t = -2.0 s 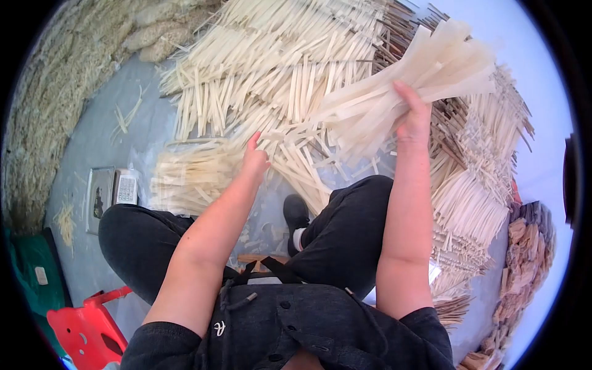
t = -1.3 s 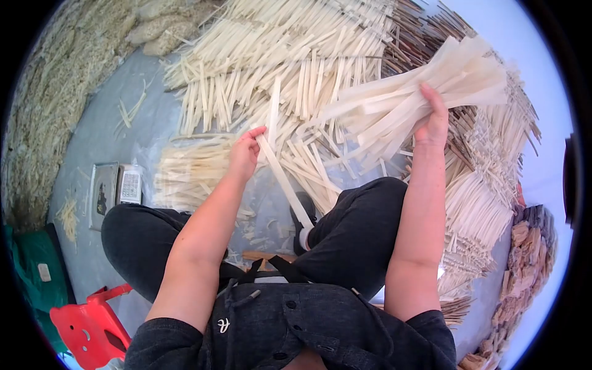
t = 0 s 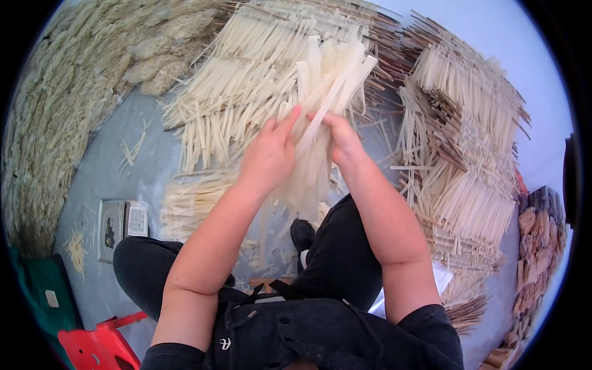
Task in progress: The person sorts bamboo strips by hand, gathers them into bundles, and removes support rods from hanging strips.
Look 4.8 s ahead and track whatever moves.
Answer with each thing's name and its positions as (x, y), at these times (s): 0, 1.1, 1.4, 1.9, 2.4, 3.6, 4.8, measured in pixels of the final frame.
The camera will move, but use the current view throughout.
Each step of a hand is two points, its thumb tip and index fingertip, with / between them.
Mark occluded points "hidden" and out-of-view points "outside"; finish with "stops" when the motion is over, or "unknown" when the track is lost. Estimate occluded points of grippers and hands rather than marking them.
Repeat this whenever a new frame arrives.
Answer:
large bundle of pale strips: (319, 116) (345, 114) (354, 115) (375, 117) (388, 120) (384, 124) (385, 118)
single pale strip: hidden (255, 173) (250, 170) (264, 173) (261, 160) (318, 236) (307, 220)
left hand: (288, 138)/(296, 113) (228, 109)/(227, 89) (225, 114)/(222, 95) (224, 126)/(221, 110) (215, 125)/(209, 111) (319, 239)/(321, 227) (303, 223)/(306, 211)
right hand: (313, 113)/(305, 110) (346, 106)/(340, 99) (359, 106)/(353, 99) (381, 107)/(378, 100) (399, 109)/(397, 104) (391, 107)/(391, 101) (393, 103)/(393, 99)

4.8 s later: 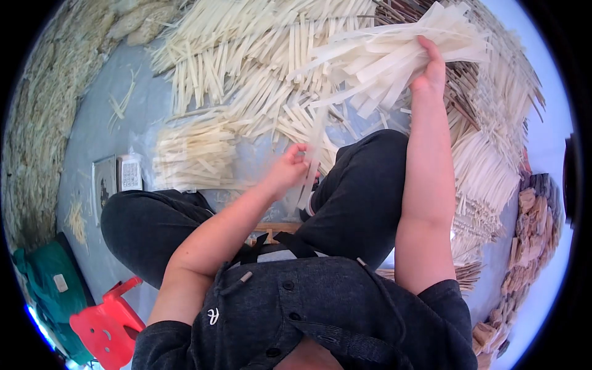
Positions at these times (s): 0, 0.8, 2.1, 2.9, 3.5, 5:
large bundle of pale strips: (407, 51) (408, 50) (343, 34) (334, 35) (328, 36) (191, 129)
single pale strip: (313, 159) (335, 165) hidden hidden hidden hidden
left hand: (308, 163)/(311, 149) (321, 177)/(330, 169) (317, 16)/(307, 16) (311, 28)/(303, 29) (302, 53)/(284, 19) (179, 151)/(177, 148)
right hand: (419, 35)/(417, 33) (420, 35)/(418, 31) (346, 33)/(338, 24) (328, 29)/(319, 25) (322, 38)/(321, 24) (227, 129)/(219, 115)

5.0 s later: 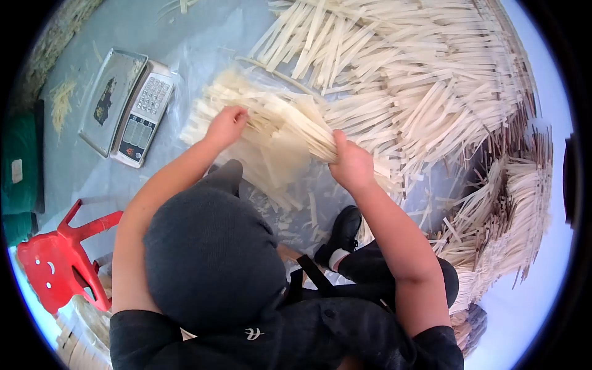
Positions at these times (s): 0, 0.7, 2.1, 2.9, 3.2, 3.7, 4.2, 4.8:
large bundle of pale strips: (298, 131) (282, 128) (256, 130) hidden hidden hidden hidden hidden
clear plastic bag of strips: (245, 120) (240, 123) (240, 127) (245, 138) (240, 130) stops
left hand: (244, 123)/(244, 115) (236, 109)/(237, 114) (245, 146)/(247, 141) (180, 113)/(181, 121) (164, 115)/(165, 123) (179, 117)/(170, 113) (382, 174)/(378, 159) (362, 203)/(358, 198)
right hand: (335, 160)/(338, 135) (322, 148)/(318, 123) (240, 162)/(238, 155) (319, 138)/(321, 136) (335, 139)/(334, 138) (338, 149)/(339, 145) (414, 203)/(410, 199) (409, 191)/(408, 188)

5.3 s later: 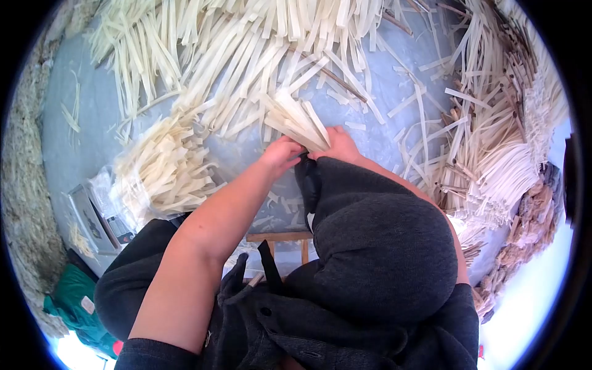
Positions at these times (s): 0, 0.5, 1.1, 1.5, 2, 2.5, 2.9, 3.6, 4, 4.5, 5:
small bundle of pale strips: (310, 134) (338, 76) (142, 285) (158, 276) (207, 288) (191, 283) (127, 263) (122, 252) (123, 248) (149, 261) (127, 275)
left hand: (301, 146)/(303, 136) (325, 95)/(308, 72) (103, 302)/(118, 249) (151, 316)/(156, 278) (217, 333)/(223, 290) (173, 300)/(188, 288) (87, 272)/(96, 251) (99, 242)/(102, 220) (108, 251)/(112, 218) (133, 293)/(136, 253) (89, 300)/(93, 266)
right hand: (314, 156)/(322, 128) (327, 104)/(334, 61) (143, 350)/(159, 307) (138, 349)/(175, 316) (64, 306)/(30, 249) (95, 265)/(166, 167) (177, 219)/(201, 189) (274, 165)/(272, 160) (175, 173)/(176, 167) (72, 230)/(80, 225) (152, 319)/(88, 260)

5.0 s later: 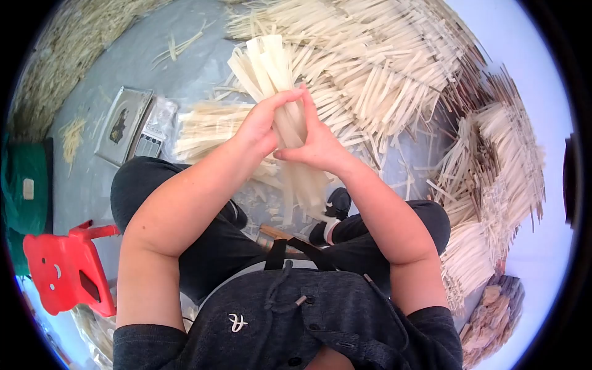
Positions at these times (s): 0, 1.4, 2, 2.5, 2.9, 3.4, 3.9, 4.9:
small bundle of pale strips: (289, 120) (248, 128) (227, 125) hidden hidden hidden hidden hidden
clear plastic bag of strips: (217, 134) (222, 124) (218, 122) (230, 124) (226, 129) (229, 132) stops
left hand: (297, 90)/(301, 92) (210, 112)/(213, 113) (231, 114)/(229, 112) (193, 105)/(188, 102) (178, 123)/(175, 126) (176, 118)/(172, 125) (195, 106)/(191, 107) (196, 90)/(197, 82)
right hand: (278, 154)/(305, 88) (272, 140)/(262, 121) (240, 130)/(235, 115) (280, 104)/(293, 105) (270, 104)/(277, 106) (288, 111)/(284, 122) (277, 110)/(276, 114) (391, 127)/(392, 123)

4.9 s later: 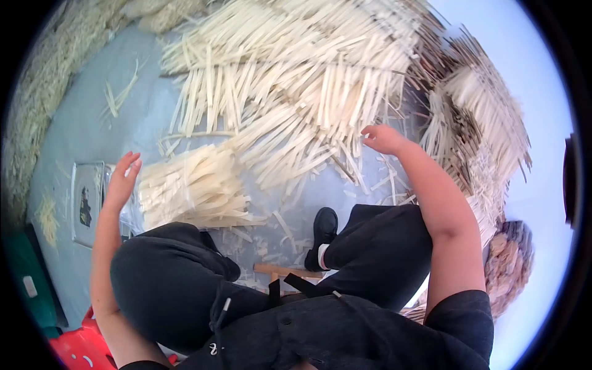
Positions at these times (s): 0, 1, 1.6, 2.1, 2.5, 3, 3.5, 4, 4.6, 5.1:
thin rod draped with pale strips: (296, 64) (296, 64) (287, 75) (273, 96) (280, 104) (295, 98) (285, 140) (293, 149) (276, 137) (260, 144)
left hand: (138, 166)/(137, 154) (278, 167)/(280, 148) (237, 164)/(233, 156) (253, 152)/(249, 141) (276, 169)/(274, 155) (274, 179)/(272, 164) (257, 175)/(253, 161) (274, 110)/(284, 90) (299, 111)/(297, 97) (301, 124)/(303, 105)
right hand: (363, 142)/(363, 134) (385, 97)/(387, 90) (392, 77)/(391, 67) (382, 105)/(381, 103) (394, 140)/(394, 136) (424, 198)/(424, 193) (407, 223)/(408, 220) (413, 228)/(413, 225) (408, 189)/(409, 181) (393, 190)/(397, 179)

